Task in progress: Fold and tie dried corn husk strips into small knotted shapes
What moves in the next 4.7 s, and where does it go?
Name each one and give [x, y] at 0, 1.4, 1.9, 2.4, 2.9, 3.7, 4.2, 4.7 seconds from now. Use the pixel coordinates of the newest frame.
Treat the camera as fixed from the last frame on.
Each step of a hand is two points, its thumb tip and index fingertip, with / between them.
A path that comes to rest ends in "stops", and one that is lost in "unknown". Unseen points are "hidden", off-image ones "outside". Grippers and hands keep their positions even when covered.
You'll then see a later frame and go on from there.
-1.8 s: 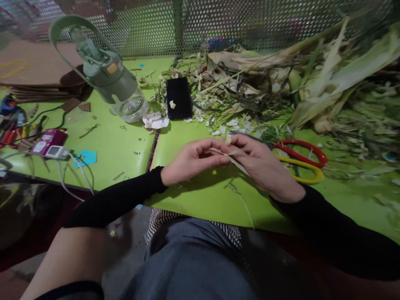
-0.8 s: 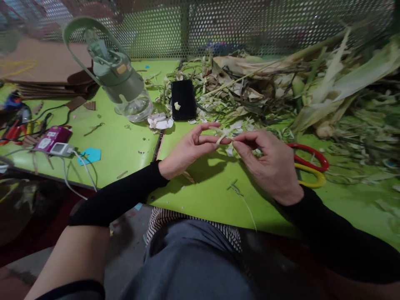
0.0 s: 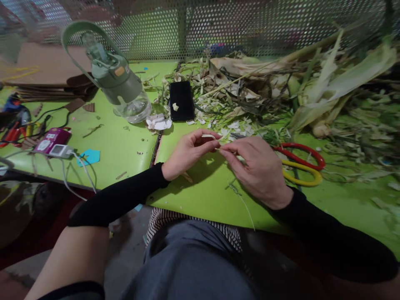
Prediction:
pale corn husk strip: [219, 147] [222, 146] [224, 145] [223, 148] [223, 145] [223, 145] [223, 148] [222, 154]
left hand: [222, 141]/[219, 138] [236, 154]/[222, 148] [228, 148]/[221, 144] [227, 146]/[218, 149] [231, 149]/[221, 148] [228, 141]/[222, 151] [229, 144]/[224, 150] [232, 153]/[223, 156]
right hand: [221, 150]/[219, 152] [223, 146]/[229, 140] [224, 146]/[232, 138] [224, 149]/[224, 151] [226, 149]/[222, 149] [224, 148]/[221, 143] [224, 150]/[223, 152] [226, 153]/[214, 149]

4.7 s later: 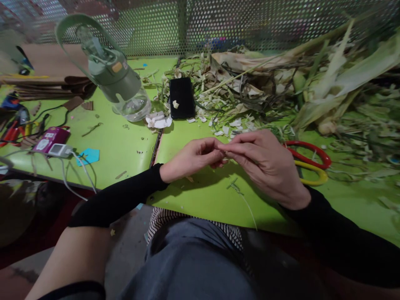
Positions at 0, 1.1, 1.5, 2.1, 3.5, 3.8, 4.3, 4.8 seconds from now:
pale corn husk strip: [224, 153] [225, 155] [226, 155] [230, 153] [225, 149] [230, 152] [231, 148] [228, 153]
left hand: [234, 152]/[225, 155] [228, 158]/[227, 152] [230, 162]/[229, 151] [234, 157]/[228, 143] [231, 151]/[226, 142] [230, 153]/[225, 141] [231, 154]/[226, 143] [232, 164]/[233, 144]
right hand: [228, 151]/[216, 147] [231, 154]/[236, 154] [232, 154]/[236, 154] [236, 152]/[241, 151] [226, 146]/[222, 146] [229, 141]/[227, 150] [230, 142]/[233, 145] [228, 146]/[228, 147]

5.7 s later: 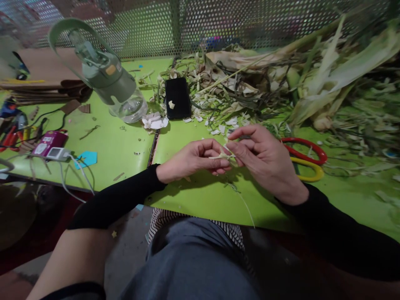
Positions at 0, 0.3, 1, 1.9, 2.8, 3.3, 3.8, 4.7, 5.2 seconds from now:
pale corn husk strip: [226, 155] [227, 150] [219, 144] [220, 145] [225, 145] [226, 145] [226, 144] [223, 144] [222, 148]
left hand: [236, 161]/[225, 157] [231, 153]/[226, 149] [216, 135]/[217, 140] [219, 136]/[215, 146] [227, 147]/[223, 144] [232, 147]/[218, 150] [232, 148]/[219, 145] [225, 142]/[224, 143] [220, 148]/[215, 151]
right hand: [225, 144]/[227, 141] [233, 136]/[231, 136] [223, 146]/[230, 150] [219, 145]/[222, 144] [225, 140]/[228, 141] [227, 142]/[229, 143] [230, 140]/[233, 143] [227, 139]/[227, 143] [219, 151]/[219, 148]

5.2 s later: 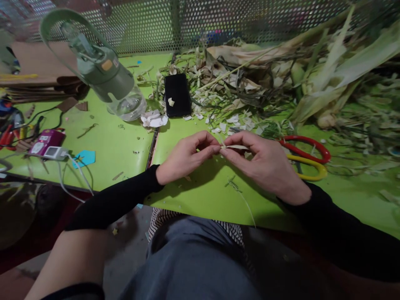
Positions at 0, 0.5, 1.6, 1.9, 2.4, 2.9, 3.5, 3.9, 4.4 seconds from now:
pale corn husk strip: [223, 147] [222, 146] [219, 147] [222, 150] [222, 146] [221, 146] [222, 144] [224, 145] [228, 155]
left hand: [221, 147]/[216, 150] [222, 145]/[214, 148] [232, 150]/[213, 144] [229, 153]/[214, 146] [230, 151]/[218, 143] [230, 147]/[214, 149] [224, 145]/[218, 140] [232, 146]/[220, 143] [235, 156]/[227, 155]
right hand: [220, 150]/[221, 147] [223, 146]/[222, 143] [221, 149]/[224, 153] [222, 147]/[222, 146] [219, 143]/[225, 145] [221, 148]/[223, 147] [223, 140]/[227, 145] [223, 142]/[225, 143] [229, 141]/[232, 148]

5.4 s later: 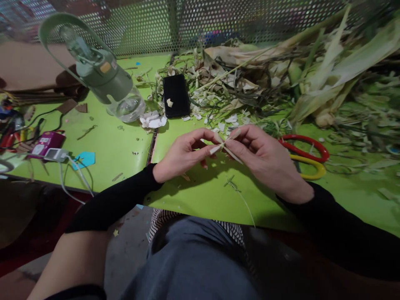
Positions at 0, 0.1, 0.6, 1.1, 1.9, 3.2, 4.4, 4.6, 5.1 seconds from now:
pale corn husk strip: [223, 145] [221, 144] [221, 144] [224, 147] [222, 143] [215, 140] [215, 139] [216, 142] [221, 144]
left hand: [225, 148]/[220, 143] [225, 145]/[218, 142] [223, 143]/[218, 140] [223, 151]/[220, 149] [220, 143]/[221, 140] [217, 135]/[213, 130] [217, 139]/[213, 135] [219, 144]/[218, 139] [222, 148]/[218, 144]
right hand: [221, 141]/[227, 143] [221, 142]/[225, 144] [225, 144]/[228, 144] [219, 157]/[225, 172] [224, 140]/[227, 141] [218, 151]/[211, 149] [219, 151]/[215, 152] [220, 153]/[212, 153] [223, 144]/[224, 145]

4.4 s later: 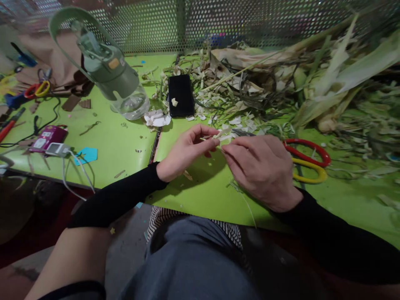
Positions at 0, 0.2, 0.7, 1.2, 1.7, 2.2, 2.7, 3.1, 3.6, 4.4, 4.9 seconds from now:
pale corn husk strip: [219, 140] [220, 143] [226, 145] [224, 145] [223, 143] [224, 139] [221, 149] [228, 150] [227, 149] [221, 149] [226, 149]
left hand: [222, 140]/[218, 136] [223, 145]/[222, 140] [227, 149]/[222, 145] [228, 142]/[218, 143] [227, 138]/[223, 138] [231, 139]/[222, 139] [232, 148]/[222, 145] [236, 154]/[226, 151] [236, 143]/[221, 147] [228, 152]/[224, 146] [220, 154]/[225, 151]
right hand: [223, 152]/[220, 153] [224, 154]/[216, 153] [228, 145]/[229, 147] [227, 146]/[227, 147] [226, 150]/[223, 149] [229, 143]/[227, 139] [225, 150]/[221, 149] [224, 146]/[229, 133] [229, 144]/[228, 143] [228, 148]/[217, 149] [221, 149]/[227, 145]

